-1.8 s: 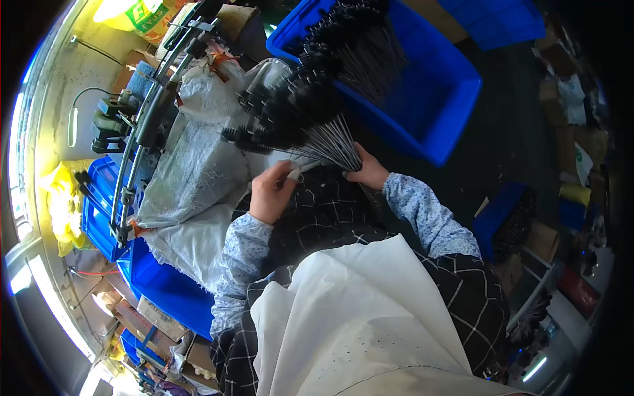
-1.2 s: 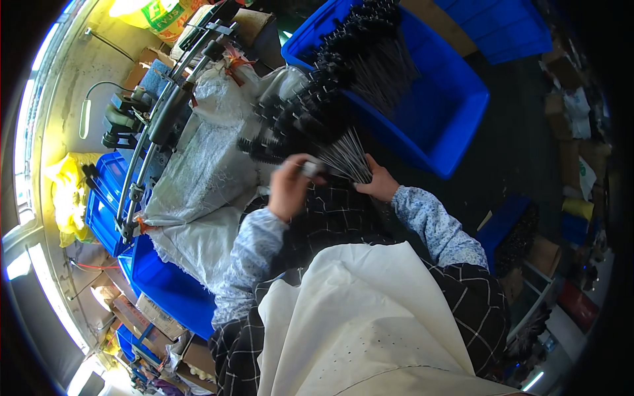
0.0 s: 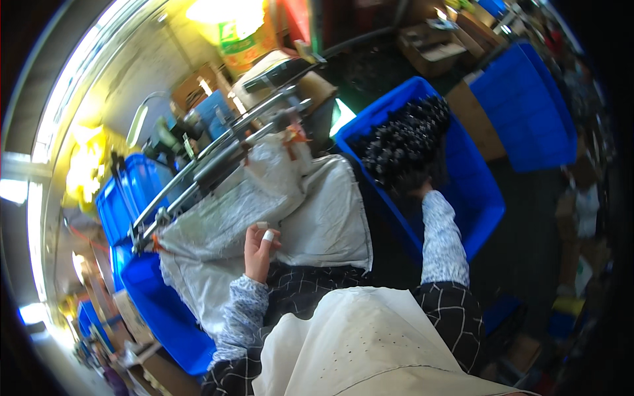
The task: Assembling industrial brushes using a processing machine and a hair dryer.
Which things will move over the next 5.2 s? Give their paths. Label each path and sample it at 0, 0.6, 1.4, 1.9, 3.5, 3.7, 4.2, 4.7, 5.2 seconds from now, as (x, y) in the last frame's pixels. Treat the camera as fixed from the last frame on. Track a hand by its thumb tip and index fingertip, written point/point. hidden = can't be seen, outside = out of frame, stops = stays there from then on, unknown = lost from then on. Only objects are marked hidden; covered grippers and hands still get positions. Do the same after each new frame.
bundle of black wire brushes: hidden (212, 327) (207, 325) (189, 332) (156, 312) (145, 326) (137, 321) (158, 334) (178, 310)
bundle of black wire brushes: hidden (213, 330) (208, 331) (190, 339) (182, 365) (209, 334) (209, 332) hidden hidden
left hand: (268, 233)/(265, 225) (169, 343)/(169, 345) (234, 328)/(240, 328) (225, 335)/(228, 330) (210, 358)/(211, 357) (231, 324)/(233, 328) (217, 327)/(223, 324) (216, 339)/(214, 330) (224, 321)/(228, 324)
right hand: (406, 195)/(430, 176) (392, 120)/(388, 106) (216, 298)/(209, 293) (219, 327)/(234, 320) (181, 306)/(183, 304) (192, 327)/(188, 322) (188, 334)/(179, 322) (230, 355)/(218, 340) (342, 111)/(349, 109)

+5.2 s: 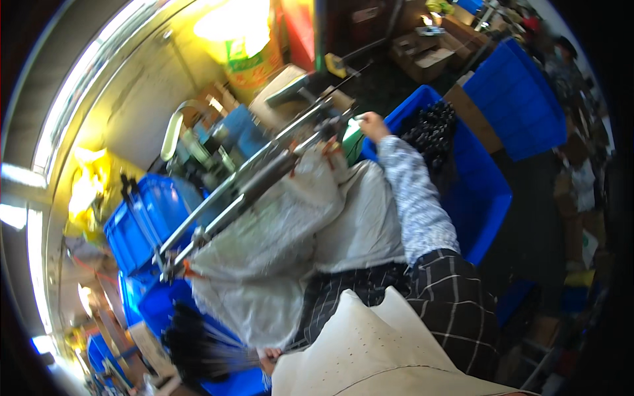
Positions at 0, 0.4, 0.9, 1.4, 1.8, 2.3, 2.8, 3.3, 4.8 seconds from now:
bundle of black wire brushes: (213, 348) (178, 327) (202, 331) (184, 364) (204, 367) (208, 348) (215, 348) (214, 340) (220, 345)
black hair dryer: (295, 90) (295, 90) (387, 66) (412, 68) (416, 123) (365, 200) (333, 230) (304, 231) (281, 216)
left hand: (261, 352)/(265, 353) (238, 330)/(248, 335) (250, 313)/(258, 319) (240, 351)/(247, 354) (260, 363)/(255, 362) (265, 363)/(265, 362) (265, 365)/(264, 364) (266, 361)/(262, 359) (282, 377)/(265, 357)
right hand: (352, 125)/(357, 123) (318, 119)/(326, 110) (379, 91)/(387, 96) (407, 108)/(418, 99) (418, 144)/(412, 132) (381, 193)/(383, 166) (358, 216)/(354, 191) (337, 231)/(327, 209) (321, 219)/(315, 202)

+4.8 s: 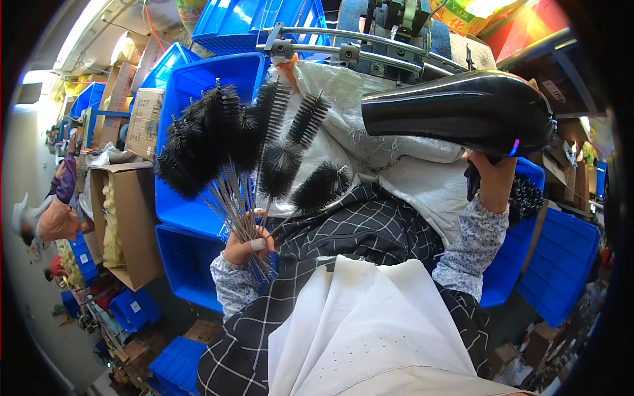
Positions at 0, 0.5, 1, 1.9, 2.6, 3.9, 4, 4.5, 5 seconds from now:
bundle of black wire brushes: (233, 158) (235, 155) (210, 173) (224, 142) (272, 148) (237, 145) (237, 146) (227, 141) (244, 148)
black hair dryer: (471, 112) (476, 121) (484, 113) (488, 135) (496, 129) hidden hidden hidden (489, 123)
left hand: (260, 243)/(261, 209) (261, 235)/(260, 203) (269, 204)/(272, 208) (262, 216)/(248, 192) (308, 223)/(296, 197) (275, 232)/(266, 188) (275, 232)/(263, 186) (276, 219)/(256, 181) (281, 226)/(278, 211)
right hand: (469, 148)/(476, 134) (474, 151)/(485, 136) (482, 148)/(491, 132) (480, 145)/(508, 124) (491, 155)/(520, 127) unknown

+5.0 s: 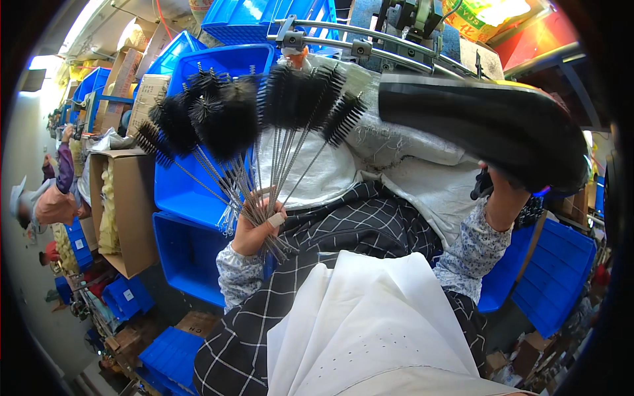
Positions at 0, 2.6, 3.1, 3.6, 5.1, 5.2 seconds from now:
bundle of black wire brushes: (248, 139) (239, 128) (256, 144) (263, 152) (226, 145) (226, 145)
black hair dryer: (495, 127) hidden hidden (480, 129) (468, 126) (465, 134)
left hand: (281, 219)/(278, 204) (201, 201)/(204, 181) (182, 185)/(201, 170) (201, 189)/(196, 174) (178, 189)/(173, 171) (181, 190)/(170, 172)

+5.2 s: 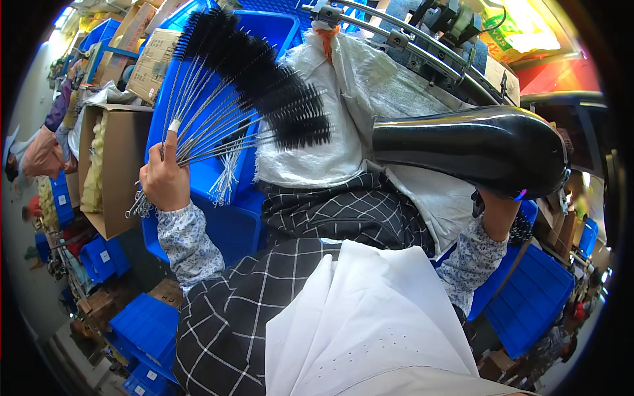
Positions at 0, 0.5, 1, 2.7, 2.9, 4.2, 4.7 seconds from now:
bundle of black wire brushes: (233, 109) (214, 86) (260, 81) (276, 102) (308, 109) stops
bundle of black wire brushes: (228, 168) (228, 168) (228, 168) (228, 168) (228, 168) (163, 194) (189, 149)
black hair dryer: (483, 147) (506, 130) (515, 130) (506, 136) (505, 135) (501, 143) (502, 160)
left hand: (178, 150)/(169, 128) (237, 158)/(224, 134) (278, 168)/(285, 139) (344, 108)/(342, 109) (352, 127)/(354, 129) (207, 202)/(213, 184) (255, 207)/(267, 217)
right hand: (476, 176)/(500, 155) (499, 161)/(504, 152) (507, 164)/(510, 154) (494, 165)/(497, 158) (496, 166)/(498, 159) (494, 156)/(498, 146) (501, 173)/(511, 162)

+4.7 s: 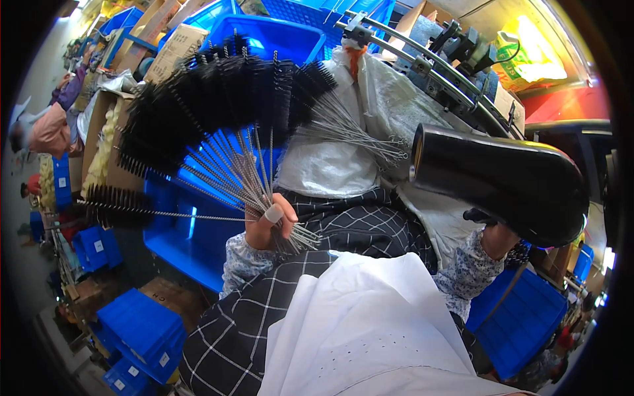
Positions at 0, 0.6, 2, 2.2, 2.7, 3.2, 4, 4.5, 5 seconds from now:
bundle of black wire brushes: (218, 144) (238, 139) (222, 126) (234, 114) (242, 119) (231, 114) (238, 106) (238, 108) (227, 110)
black hair dryer: (507, 183) (523, 146) (518, 170) (514, 163) (518, 158) (516, 145) (509, 163) (516, 143) (510, 149)
left hand: (278, 209)/(287, 220) (277, 231)/(285, 181) (289, 193)/(277, 188) (276, 188)/(247, 148) (282, 209)/(270, 165) (269, 197)/(244, 150) (260, 180)/(249, 150) (250, 176)/(234, 151) (252, 195)/(235, 151)
right hand: (506, 195)/(515, 186) (510, 174)/(520, 165) (513, 188)/(524, 176) (518, 173)/(528, 162) (510, 181)/(523, 167) (510, 178)/(520, 168) (505, 181)/(522, 168) (507, 171)/(529, 161) (496, 176)/(521, 162)

